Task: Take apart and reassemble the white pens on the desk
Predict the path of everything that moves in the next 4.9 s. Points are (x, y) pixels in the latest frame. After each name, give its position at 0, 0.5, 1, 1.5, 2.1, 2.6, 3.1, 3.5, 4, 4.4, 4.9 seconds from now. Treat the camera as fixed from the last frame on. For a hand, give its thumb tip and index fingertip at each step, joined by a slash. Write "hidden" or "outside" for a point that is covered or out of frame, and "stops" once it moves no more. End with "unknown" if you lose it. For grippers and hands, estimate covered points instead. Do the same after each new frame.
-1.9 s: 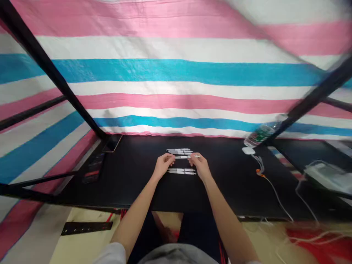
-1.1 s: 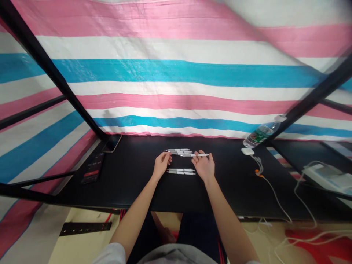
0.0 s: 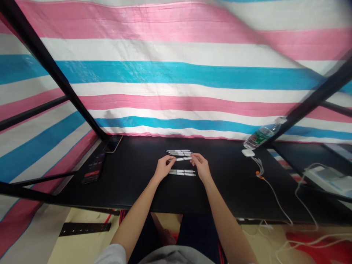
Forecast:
white pen: (183, 159) (181, 166) stops
left hand: (175, 159)/(177, 159) (180, 166)/(180, 165) (183, 177)/(184, 168) (172, 157)/(173, 154) (174, 159)/(175, 159) (173, 157)/(172, 163) (172, 156)/(171, 164) (174, 158)/(174, 161) (176, 160)/(176, 162) (177, 160)/(176, 163) (177, 161)/(178, 158)
right hand: (192, 156)/(191, 156) (185, 161)/(188, 165) (185, 161)/(189, 167) (195, 158)/(193, 155) (193, 157)/(192, 155) (191, 157)/(190, 159) (186, 161)/(185, 161) (187, 161)/(186, 160) (188, 162)/(186, 161) (185, 162)/(183, 161) (187, 162)/(183, 161)

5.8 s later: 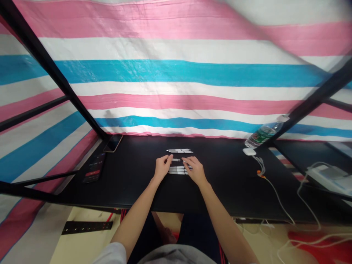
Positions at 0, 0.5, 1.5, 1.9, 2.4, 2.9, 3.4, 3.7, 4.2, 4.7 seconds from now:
white pen: (185, 161) (190, 158) (185, 162) (196, 154) (200, 156) (199, 156) (196, 155) (194, 156) (193, 156) (189, 158)
grey pen grip section: (175, 160) (164, 153) (168, 158) (160, 154) (160, 154) hidden hidden hidden hidden hidden
thin pen ink refill: hidden (182, 154) (177, 156) (174, 153) (173, 154) (173, 154) (173, 154) (174, 154) (176, 154) (177, 155)
left hand: (173, 155)/(170, 164) (162, 150)/(163, 152) (175, 157)/(176, 157) (165, 150)/(165, 153) (166, 150)/(166, 153) (167, 151)/(166, 153) (168, 151)/(167, 153) (167, 151)/(167, 153) (168, 151)/(168, 153) (171, 152)/(170, 154)
right hand: (185, 162)/(179, 158) (189, 160)/(184, 156) (184, 164)/(179, 157) (195, 155)/(195, 151) (201, 153)/(199, 150) (198, 154)/(198, 151) (194, 156)/(196, 154) (192, 157)/(192, 156) (193, 158)/(189, 152) (191, 160)/(186, 155)

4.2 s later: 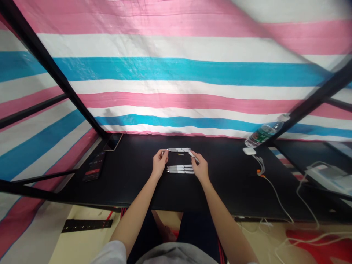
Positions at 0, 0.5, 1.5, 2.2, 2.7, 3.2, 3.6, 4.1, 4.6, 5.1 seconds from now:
white pen: (193, 155) (189, 157) (185, 161) (185, 160) (186, 161) (187, 161) (188, 159) (188, 160) (186, 162) (188, 159)
thin pen ink refill: (175, 153) (177, 154) (179, 159) (180, 159) (180, 159) (180, 158) (182, 156) (180, 157) (181, 160) (181, 156)
left hand: (168, 150)/(168, 152) (171, 151)/(170, 153) (177, 158)/(176, 161) (178, 159)/(179, 160) (179, 159)/(179, 160) (178, 159)/(179, 158) (171, 153)/(171, 160) (175, 157)/(176, 157) (178, 161)/(179, 161) (171, 152)/(173, 154)
right hand: (193, 157)/(189, 151) (190, 159)/(186, 155) (185, 162)/(181, 159) (186, 162)/(181, 157) (185, 162)/(180, 158) (185, 161)/(181, 159) (188, 159)/(185, 157) (187, 159)/(184, 158) (185, 161)/(181, 160) (188, 159)/(185, 157)

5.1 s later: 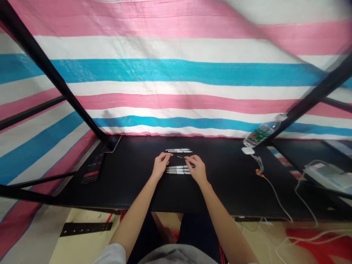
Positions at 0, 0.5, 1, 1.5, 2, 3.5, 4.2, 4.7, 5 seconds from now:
grey pen grip section: (165, 158) (172, 154) (170, 152) (170, 151) (169, 154) hidden hidden hidden hidden
left hand: (170, 153)/(172, 155) (169, 152)/(166, 157) (168, 151)/(171, 154) (170, 154)/(171, 152) (172, 157)/(169, 156) (175, 158)/(174, 158) (171, 154)/(170, 155) stops
right hand: (187, 159)/(184, 157) (187, 159)/(183, 157) (187, 159)/(184, 157) (187, 159)/(184, 157) (188, 159)/(184, 157) (186, 161)/(183, 157) (189, 158)/(186, 155) (193, 154)/(190, 156) (193, 155)/(190, 155)

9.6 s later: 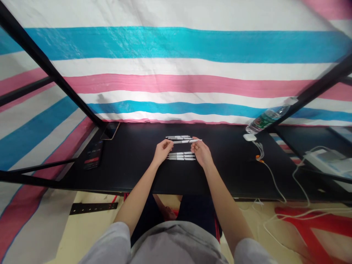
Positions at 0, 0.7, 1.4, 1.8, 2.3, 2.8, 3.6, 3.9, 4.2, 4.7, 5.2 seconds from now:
white pen: (186, 142) (187, 141) (193, 143) (193, 143) (191, 142) (184, 145) (181, 149) stops
left hand: (174, 142)/(173, 146) (173, 142)/(172, 144) (170, 139)/(172, 142) (169, 139)/(172, 143) (174, 143)/(174, 140) (174, 146)/(176, 145) (178, 151)/(179, 148) (182, 160)/(184, 149) (182, 159)/(183, 150) (176, 146)/(177, 141) (172, 144)/(172, 139)
right hand: (197, 139)/(194, 138) (198, 140)/(194, 138) (209, 137)/(200, 140) (208, 139)/(202, 142) (205, 138)/(197, 139) (195, 143)/(191, 142) (187, 148)/(184, 148) (186, 149)/(183, 149) (185, 150)/(181, 150) (189, 145)/(188, 141) (190, 143)/(192, 135)

